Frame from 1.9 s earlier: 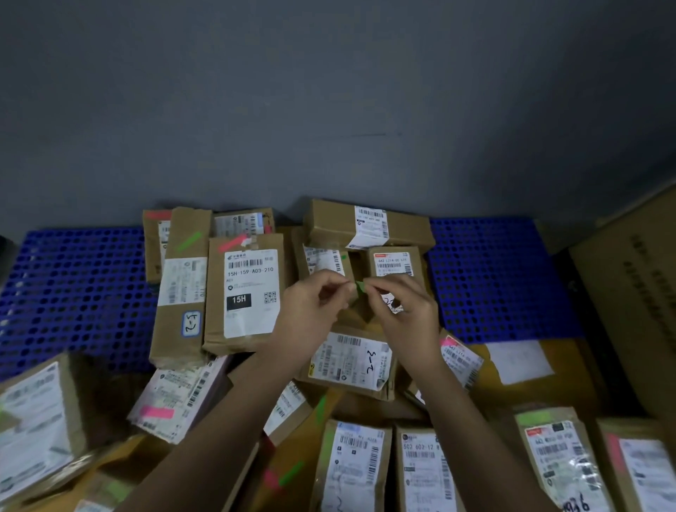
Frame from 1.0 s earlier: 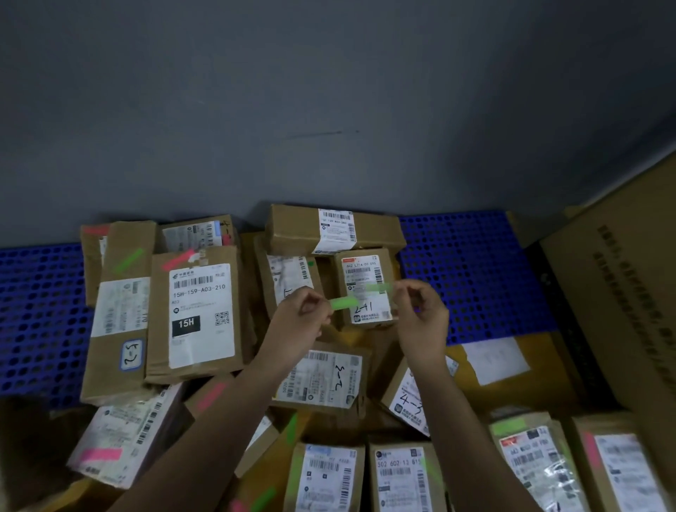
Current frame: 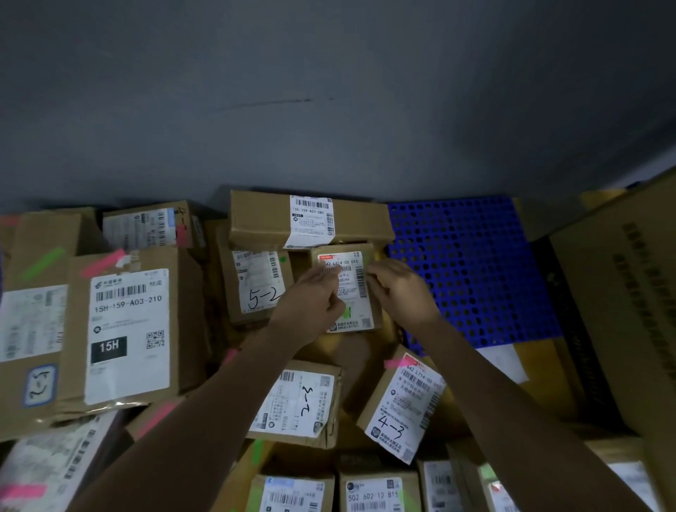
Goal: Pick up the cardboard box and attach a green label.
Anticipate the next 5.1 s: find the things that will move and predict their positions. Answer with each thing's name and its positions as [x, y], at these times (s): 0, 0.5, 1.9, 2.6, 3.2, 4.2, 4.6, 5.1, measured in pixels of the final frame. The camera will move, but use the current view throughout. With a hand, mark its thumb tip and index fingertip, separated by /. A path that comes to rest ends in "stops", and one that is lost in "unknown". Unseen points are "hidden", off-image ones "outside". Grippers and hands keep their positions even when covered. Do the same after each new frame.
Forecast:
pad of green sticky labels: [346, 312] [350, 309] [313, 277] [279, 292] [286, 293] [243, 199] stops
left hand: [341, 295]/[338, 278] [340, 292]/[338, 297] [308, 267]/[312, 261] [270, 282]/[277, 276] [277, 300]/[287, 282] [229, 207]/[229, 189] [232, 208]/[231, 191] [232, 209]/[236, 193]
right hand: [369, 278]/[368, 275] [383, 285]/[377, 276] [325, 291]/[324, 272] [292, 314]/[292, 303] [308, 288]/[299, 279] [267, 203]/[276, 206] [266, 205]/[280, 205] [282, 210]/[277, 200]

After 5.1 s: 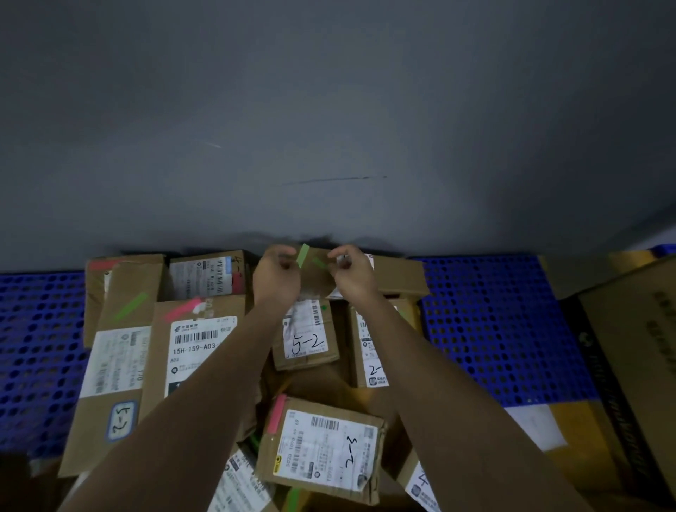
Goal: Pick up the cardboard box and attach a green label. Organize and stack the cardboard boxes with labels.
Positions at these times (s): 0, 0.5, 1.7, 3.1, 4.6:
pad of green sticky labels: [302, 255] [272, 447] hidden hidden hidden
green sticky label: hidden [407, 329] [407, 329] hidden [429, 320]
green sticky label: [320, 262] [320, 262] [320, 262] [311, 259] [512, 267]
green-tagged box marked 7936: outside outside outside [567, 283] [567, 283]
long narrow box with white label: [361, 276] [361, 276] [361, 276] [357, 269] [566, 327]
small box marked 2-1: [376, 348] [376, 348] [376, 348] [376, 348] [407, 334]
left hand: [290, 263]/[294, 248] [255, 453]/[268, 447] outside [311, 267]/[265, 273] [434, 351]/[368, 301]
right hand: [331, 264]/[327, 255] [358, 396]/[353, 393] outside [409, 264]/[430, 254] [463, 369]/[473, 340]

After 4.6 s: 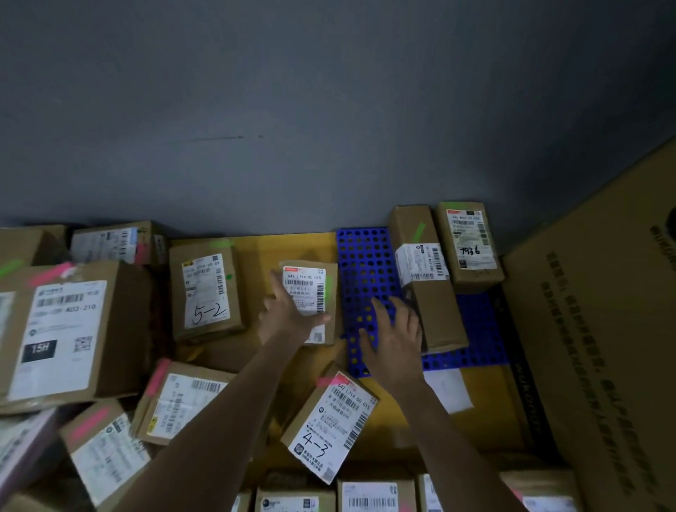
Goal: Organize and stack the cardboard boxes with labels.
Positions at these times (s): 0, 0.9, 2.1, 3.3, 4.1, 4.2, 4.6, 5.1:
green sticky label: [330, 286] [351, 222] hidden hidden [404, 249] stops
small box marked 2-1: [307, 301] [336, 247] [377, 250] [370, 244] [365, 241] stops
small box marked 5-2: [206, 290] [206, 290] [320, 269] [450, 217] [446, 208] stops
brown box with pink tag: [544, 494] [544, 494] [544, 494] [544, 494] [544, 494] outside outside [519, 399]
left hand: [332, 317]/[269, 269] [321, 264]/[289, 245] [363, 294]/[287, 253] [351, 281]/[363, 243] [430, 428]/[436, 389] [441, 459]/[443, 423] [459, 499]/[455, 465] [529, 484]/[463, 380]
right hand: [362, 334]/[376, 306] [341, 287]/[356, 247] [336, 322]/[361, 270] [431, 220]/[460, 246] [503, 497]/[538, 456] outside/[578, 495] outside [500, 488]/[619, 416]

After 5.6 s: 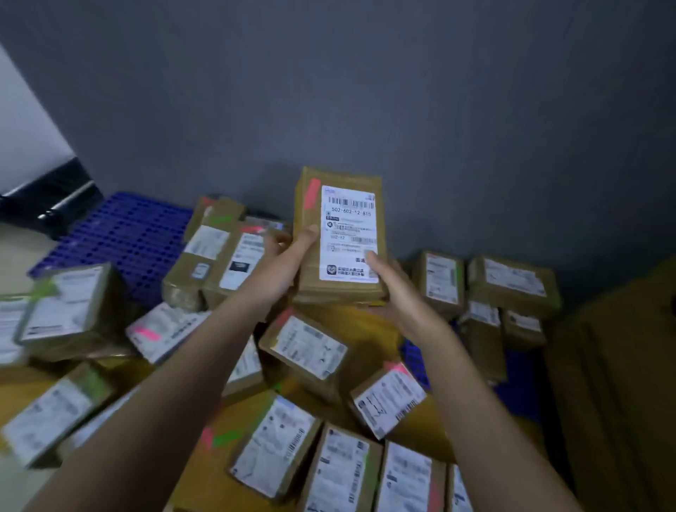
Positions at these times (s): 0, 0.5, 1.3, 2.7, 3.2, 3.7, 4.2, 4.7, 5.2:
brown box with pink tag: [342, 236] [110, 178] [115, 206] [94, 198] [91, 191] stops
pink-tagged box marked 3-3: [201, 215] [201, 215] [202, 221] [144, 216] [141, 203] stops
large box marked 15H: [242, 262] [242, 262] [242, 262] [242, 262] [242, 262] [260, 262] [182, 201] [199, 221] [197, 223]
long box with blue 5-2 sticker: [204, 248] [204, 248] [204, 248] [204, 248] [204, 248] [204, 248] [204, 248] [204, 248] [231, 247]
left hand: [314, 222]/[300, 232] [67, 162]/[85, 175] [129, 220]/[104, 191] [96, 222]/[79, 183] [99, 217]/[96, 187] [166, 234]/[179, 221] [103, 196]/[102, 180] [114, 212]/[101, 183] [177, 206]/[179, 186]
right hand: [360, 251]/[358, 244] [164, 194]/[175, 199] [174, 233]/[201, 210] [110, 239]/[155, 198] [131, 214]/[147, 195] [230, 248]/[289, 242] [133, 186]/[191, 173] [157, 239]/[185, 203] [201, 242]/[252, 221]

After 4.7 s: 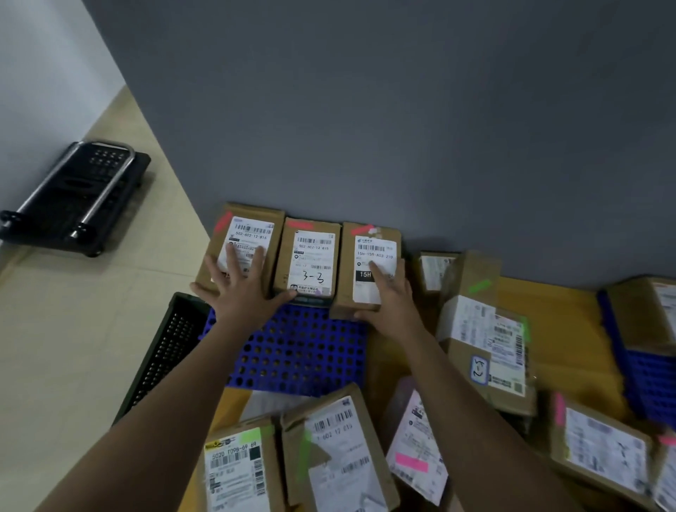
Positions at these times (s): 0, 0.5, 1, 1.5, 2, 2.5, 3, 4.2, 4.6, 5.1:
long box with blue 5-2 sticker: [469, 322] [471, 324] outside outside outside outside outside stops
small box with blue-striped label and pink tag: [435, 272] [435, 272] [435, 272] [435, 272] [435, 272] [435, 272] [435, 272] [500, 245] [284, 299] [227, 345]
left hand: [299, 290]/[258, 244] [418, 289]/[397, 251] [648, 328]/[625, 293] outside outside outside outside/[675, 266] [516, 247]/[480, 237] [273, 305]/[248, 303] [192, 342]/[186, 341]
right hand: [354, 315]/[374, 259] [443, 328]/[508, 293] outside outside outside outside outside [591, 251]/[546, 252] [392, 296]/[379, 297] [311, 299]/[302, 273]

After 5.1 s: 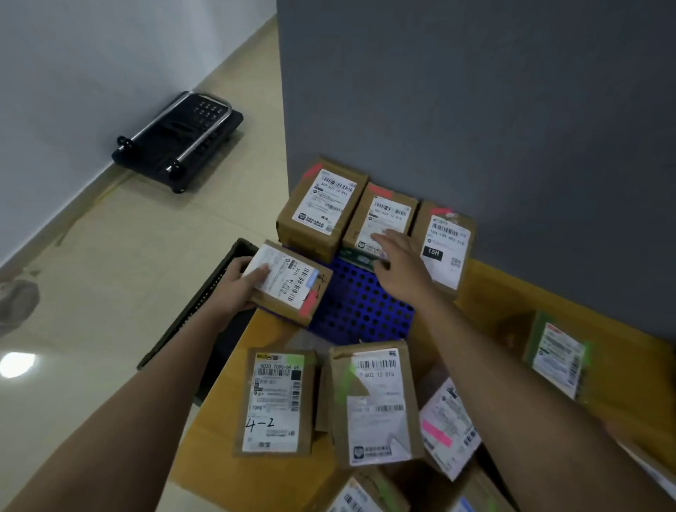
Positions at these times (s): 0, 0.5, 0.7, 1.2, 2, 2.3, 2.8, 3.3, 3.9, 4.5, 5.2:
small box with blue-striped label and pink tag: [288, 282] [292, 267] [287, 265] stops
box with torn label and green tag: [373, 404] [373, 404] [374, 398] [595, 399] outside outside outside stops
small pink-tagged box marked 4-3: outside outside outside outside outside outside outside outside [624, 414] [407, 328] [359, 306]
pink-tagged box marked 2-2: [644, 464] [644, 464] [644, 464] [644, 464] [644, 464] [644, 464] [644, 464] [644, 464] [660, 473] [534, 299] [430, 197]
left hand: [267, 265]/[261, 263] [280, 277]/[264, 259] [339, 351]/[330, 351] [628, 382]/[610, 343] outside outside outside outside [640, 413]/[583, 370] [412, 311]/[371, 290] [385, 299]/[351, 243]
right hand: [377, 258]/[373, 234] [404, 305]/[402, 288] [402, 370]/[397, 375] [633, 446]/[616, 390] outside outside outside outside outside [554, 331]/[617, 293] [429, 221]/[483, 160]

